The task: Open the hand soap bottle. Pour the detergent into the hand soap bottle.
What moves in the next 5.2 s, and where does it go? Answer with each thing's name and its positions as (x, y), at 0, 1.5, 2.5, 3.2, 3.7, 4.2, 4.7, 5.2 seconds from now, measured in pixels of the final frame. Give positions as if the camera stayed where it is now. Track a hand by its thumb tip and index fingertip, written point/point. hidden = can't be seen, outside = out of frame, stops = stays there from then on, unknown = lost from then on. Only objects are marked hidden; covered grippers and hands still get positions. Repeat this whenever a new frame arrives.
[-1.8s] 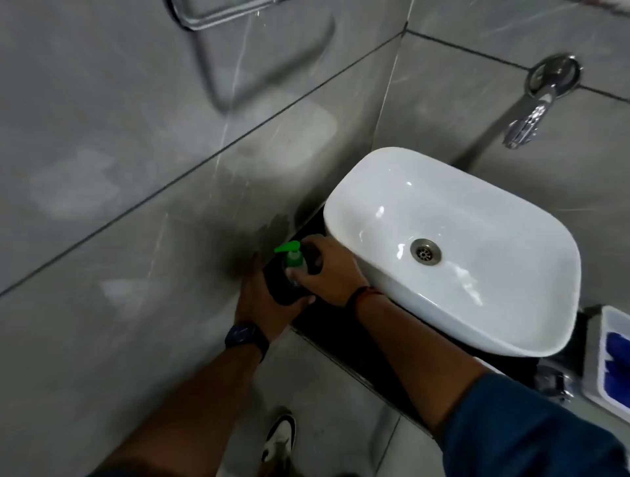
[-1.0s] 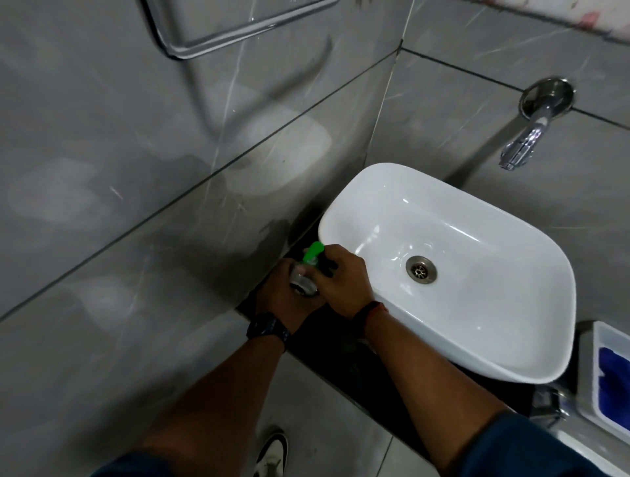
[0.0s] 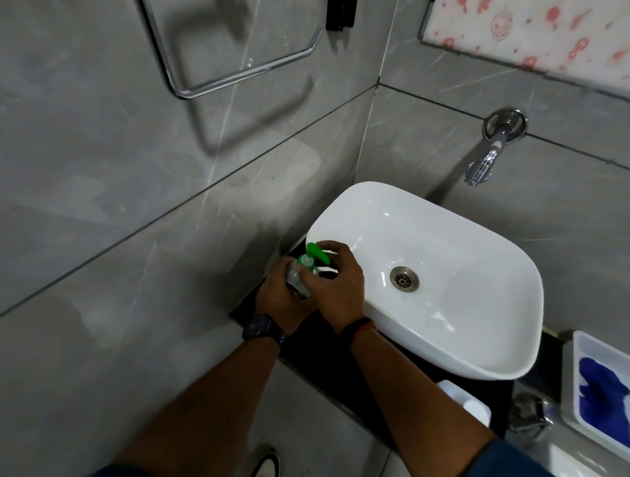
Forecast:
clear Dettol hand soap bottle: (297, 280) (295, 276) (275, 284) (284, 298) stops
green pump head with tube: (309, 259) (303, 258) (334, 277) (324, 338) stops
blue detergent bottle: (461, 405) (461, 405) (461, 405) (461, 405) (461, 405) (461, 405) (459, 430) (464, 429)
left hand: (315, 287)/(301, 267) (309, 280)/(299, 266) (304, 298)/(279, 271) (309, 316)/(282, 283) (329, 289)/(294, 250) (471, 424)/(466, 369) (470, 425)/(478, 396) (501, 452)/(498, 387)
right hand: (296, 267)/(313, 248) (288, 264)/(308, 249) (327, 293)/(334, 271) (324, 349)/(329, 329) (371, 309)/(381, 293) (459, 462)/(492, 411) (427, 445)/(466, 404) (431, 438)/(465, 402)

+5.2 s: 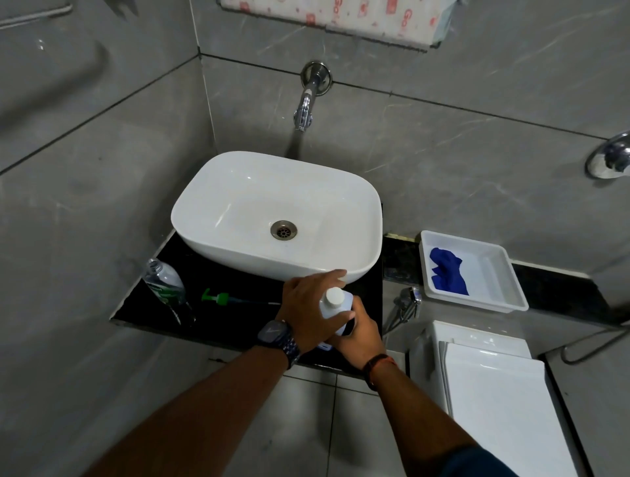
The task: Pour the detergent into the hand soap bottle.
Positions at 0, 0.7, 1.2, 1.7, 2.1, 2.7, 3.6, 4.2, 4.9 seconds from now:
clear Dettol hand soap bottle: (165, 284) (165, 284) (165, 284) (165, 284) (165, 284) (161, 272) (275, 163) (280, 221) (276, 252)
blue detergent bottle: (335, 315) (333, 316) (329, 313) (329, 315) (328, 313) (325, 311) (376, 162) (365, 207) (349, 231)
white screw cap: (335, 296) (335, 294) (289, 306) (287, 329) stops
left hand: (355, 315)/(344, 272) (344, 305)/(333, 288) (295, 312)/(289, 300) (296, 338)/(282, 317) (203, 292)/(159, 299) (188, 273)/(146, 266) (310, 193)/(251, 142) (307, 250)/(255, 206) (300, 278)/(255, 238)
right hand: (317, 335)/(334, 297) (316, 336)/(333, 295) (316, 335)/(334, 296) (316, 334)/(335, 298) (311, 332)/(333, 296) (311, 327)/(336, 292) (352, 176)/(378, 109) (340, 234)/(357, 167) (336, 260)/(346, 203)

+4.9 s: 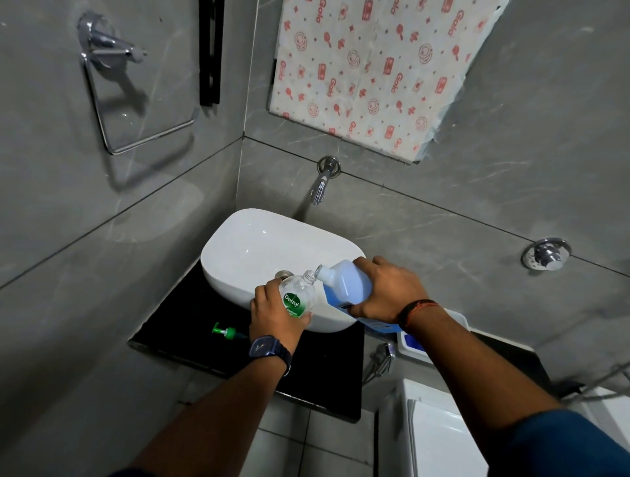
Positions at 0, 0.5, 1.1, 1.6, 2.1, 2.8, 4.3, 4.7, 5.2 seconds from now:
blue detergent bottle: (352, 288) (352, 288) (350, 282) (350, 281) (348, 282) (345, 279) stops
right hand: (344, 308)/(353, 268) (346, 307)/(353, 266) (348, 304)/(351, 264) (350, 302)/(351, 262) (346, 303)/(348, 262) (343, 300)/(345, 259) stops

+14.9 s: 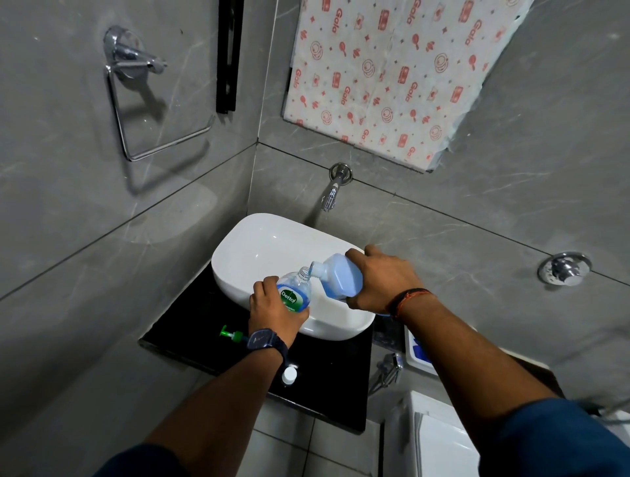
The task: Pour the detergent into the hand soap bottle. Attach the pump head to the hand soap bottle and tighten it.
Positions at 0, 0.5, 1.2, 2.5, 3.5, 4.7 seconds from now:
clear Dettol hand soap bottle: (293, 294) (254, 303) (210, 336) (207, 334) (257, 305) (266, 297)
green pump head with tube: (237, 336) (237, 336) (237, 336) (230, 309) (271, 266) (278, 265)
blue detergent bottle: (345, 278) (332, 306) (326, 355) (316, 360) stops
left hand: (309, 312)/(279, 284) (274, 321)/(242, 293) (230, 347)/(206, 322) (228, 347)/(203, 323) (273, 316)/(250, 288) (274, 293)/(257, 273)
right hand: (345, 300)/(347, 259) (319, 319)/(343, 291) (316, 369)/(333, 337) (229, 313)/(233, 300) (262, 277)/(271, 262) (267, 276)/(283, 252)

